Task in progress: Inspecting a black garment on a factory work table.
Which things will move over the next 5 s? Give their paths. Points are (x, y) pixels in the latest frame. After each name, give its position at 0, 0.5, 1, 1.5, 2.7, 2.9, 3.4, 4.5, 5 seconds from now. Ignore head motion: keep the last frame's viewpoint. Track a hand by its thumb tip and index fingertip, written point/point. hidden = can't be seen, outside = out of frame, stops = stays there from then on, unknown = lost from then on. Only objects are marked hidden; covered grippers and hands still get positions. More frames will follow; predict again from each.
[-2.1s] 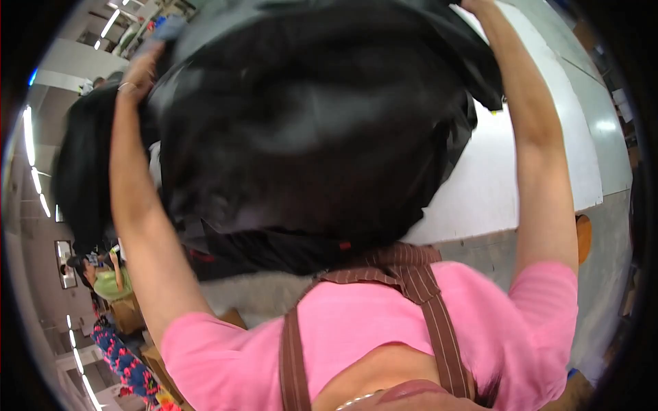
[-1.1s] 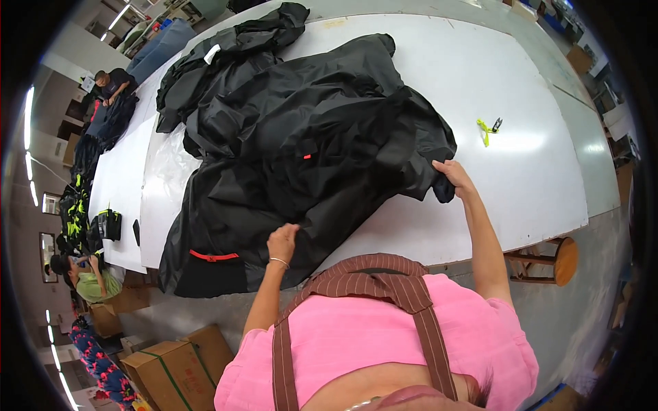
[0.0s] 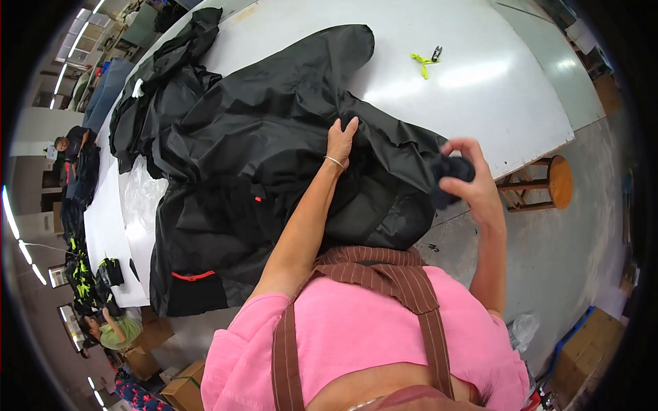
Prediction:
black garment with red trim: (288, 164) (272, 177) (271, 173) (268, 172) (273, 171) (272, 170) (274, 170) (277, 178) (274, 171)
small dark navy cloth: (451, 177) (357, 138) (348, 139) (368, 120) (361, 134) (356, 138) (368, 136) (350, 153) (306, 170)
left hand: (358, 120)/(357, 116) (344, 140)/(346, 132) (330, 129)/(342, 132) (346, 143)/(342, 144) (346, 157)/(338, 149) (351, 156)/(348, 150) (359, 158)/(358, 152) (275, 169)/(278, 170) (264, 153)/(260, 143)
right hand: (443, 182)/(447, 151) (349, 136)/(354, 131) (343, 141)/(343, 130) (356, 116)/(360, 110) (350, 124)/(353, 118) (348, 138)/(352, 132) (366, 139)/(365, 131) (355, 160)/(350, 154) (303, 176)/(301, 169)

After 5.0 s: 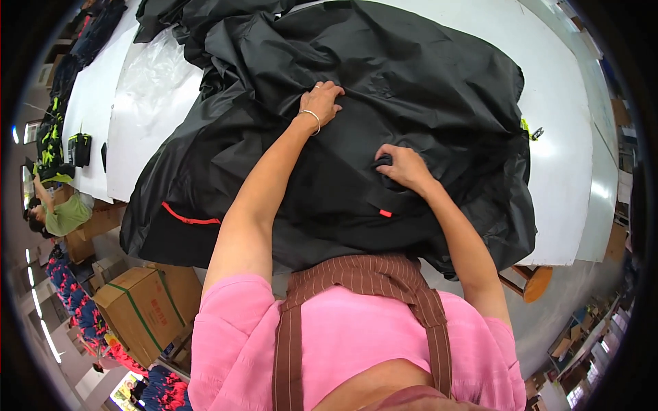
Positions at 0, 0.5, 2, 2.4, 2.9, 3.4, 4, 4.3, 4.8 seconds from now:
black garment with red trim: (344, 139) (324, 141) (320, 145) (320, 148) (324, 141) (334, 141) (332, 142) (331, 143) (325, 145)
small dark navy cloth: (385, 164) (373, 115) (350, 115) (346, 114) (396, 148) (389, 147) (382, 147) (386, 138) (368, 136)
left hand: (339, 108)/(341, 95) (337, 109)/(332, 106) (337, 116)/(332, 113) (338, 112)/(334, 109) (367, 149)/(365, 133) (379, 162)/(365, 155) (372, 157)/(358, 153) (364, 151)/(362, 153) (365, 152)/(362, 156)
right hand: (379, 170)/(380, 158) (367, 112)/(369, 104) (349, 118)/(350, 108) (348, 117)/(343, 109) (391, 146)/(395, 141) (389, 142)/(384, 138) (375, 139)/(380, 139) (379, 132)/(382, 125) (367, 137)/(366, 130)

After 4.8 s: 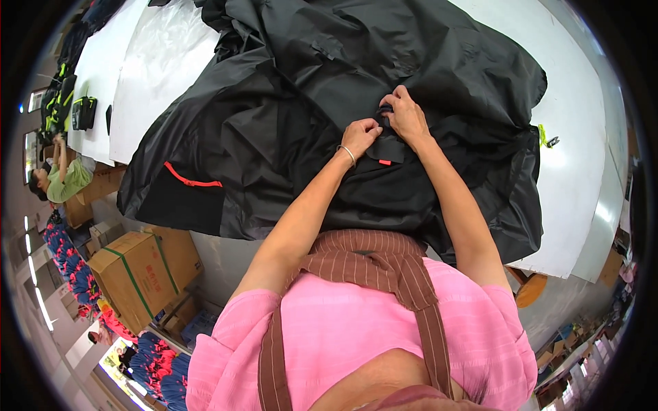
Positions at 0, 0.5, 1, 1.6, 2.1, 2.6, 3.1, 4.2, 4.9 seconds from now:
black garment with red trim: (339, 118) (332, 121) (329, 125) (331, 130) (323, 130) (317, 132) (312, 131) (304, 129) (306, 128)
small dark navy cloth: (385, 114) (391, 114) (369, 159) (377, 152) (380, 143) (345, 140) (356, 133) (344, 99) (346, 102)
left hand: (380, 130)/(376, 134) (374, 140)/(370, 140) (343, 172)/(342, 167) (340, 150)/(342, 146) (343, 140)/(339, 141) (340, 143)/(341, 143) (344, 143)/(343, 143) (331, 130)/(318, 126) (334, 139)/(330, 134)
right hand: (384, 115)/(384, 107) (391, 113)/(387, 104) (370, 154)/(371, 149) (370, 150)/(372, 146) (372, 143)/(372, 139) (347, 145)/(348, 134) (357, 137)/(362, 129) (340, 101)/(334, 95) (341, 104)/(335, 94)

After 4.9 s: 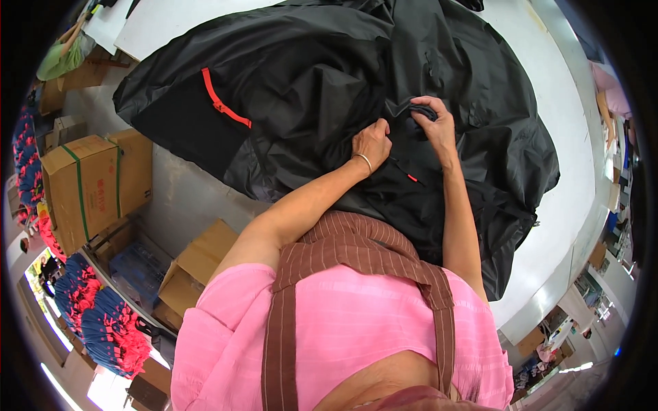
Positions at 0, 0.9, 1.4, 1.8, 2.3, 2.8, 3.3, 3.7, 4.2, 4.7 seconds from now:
black garment with red trim: (365, 113) (368, 106) (396, 112) (393, 104) (377, 93) (379, 88) (376, 87) (376, 86) (373, 87) (370, 86)
small dark navy cloth: (421, 115) (401, 94) (362, 132) (380, 116) (413, 78) (366, 98) (407, 93) (372, 94) (391, 95) (369, 103)
left hand: (383, 136)/(383, 130) (382, 141)/(381, 136) (373, 27)/(361, 8) (345, 40)/(334, 46) (340, 47)/(349, 47) (358, 41)/(349, 54) (362, 68)/(363, 83) (356, 73)/(356, 85) (364, 76)/(372, 87) (359, 80)/(359, 92)
right hand: (415, 113)/(416, 102) (395, 93)/(397, 82) (355, 126)/(352, 108) (376, 111)/(377, 98) (417, 64)/(418, 58) (360, 90)/(363, 84) (405, 81)/(407, 77) (375, 86)/(386, 85) (392, 87)/(402, 84) (371, 104)/(373, 91)

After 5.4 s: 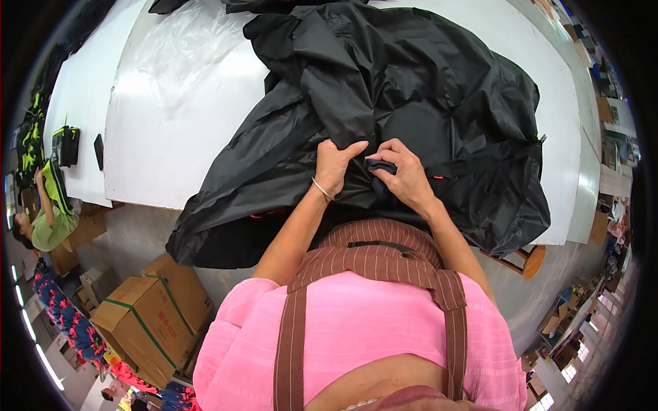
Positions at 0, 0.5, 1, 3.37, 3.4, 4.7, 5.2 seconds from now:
black garment with red trim: (375, 134) (370, 132) (369, 132) (386, 153) (386, 153) (407, 155) (394, 144)
small dark navy cloth: (380, 171) (380, 135) (386, 147) (382, 148) (385, 145) (364, 155) (357, 125)
left hand: (366, 143)/(364, 137) (361, 143)/(357, 131) (365, 146)/(361, 138) (360, 155)/(361, 149) (359, 155)/(360, 148) (353, 159)/(353, 147) (396, 175)/(384, 147)
right hand: (377, 168)/(375, 156) (368, 139)/(368, 127) (378, 145)/(385, 139) (383, 144)/(384, 139) (386, 143)/(387, 137) (356, 151)/(369, 150) (345, 120)/(362, 85)

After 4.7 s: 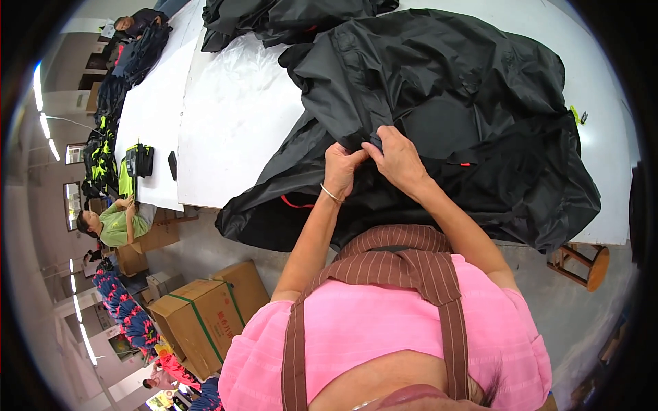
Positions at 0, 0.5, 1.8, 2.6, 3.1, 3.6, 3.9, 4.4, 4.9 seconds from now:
black garment with red trim: (416, 139) (408, 133) (400, 129) (377, 144) (373, 151) (375, 127) (347, 124) (374, 110) (374, 110)
small dark navy cloth: (376, 144) (367, 119) (421, 106) (412, 102) (428, 129) hidden hidden hidden hidden
left hand: (369, 150)/(369, 139) (421, 166)/(409, 141) (313, 168)/(306, 165) (200, 125)/(201, 128) (296, 183)/(285, 162) (291, 155)/(274, 134) (301, 109)/(315, 114) (277, 107)/(287, 98) (272, 117)/(277, 105)
right hand: (368, 140)/(382, 139) (356, 116)/(364, 85) (403, 75)/(407, 81) (402, 79)/(399, 64) (415, 108)/(417, 99) unknown

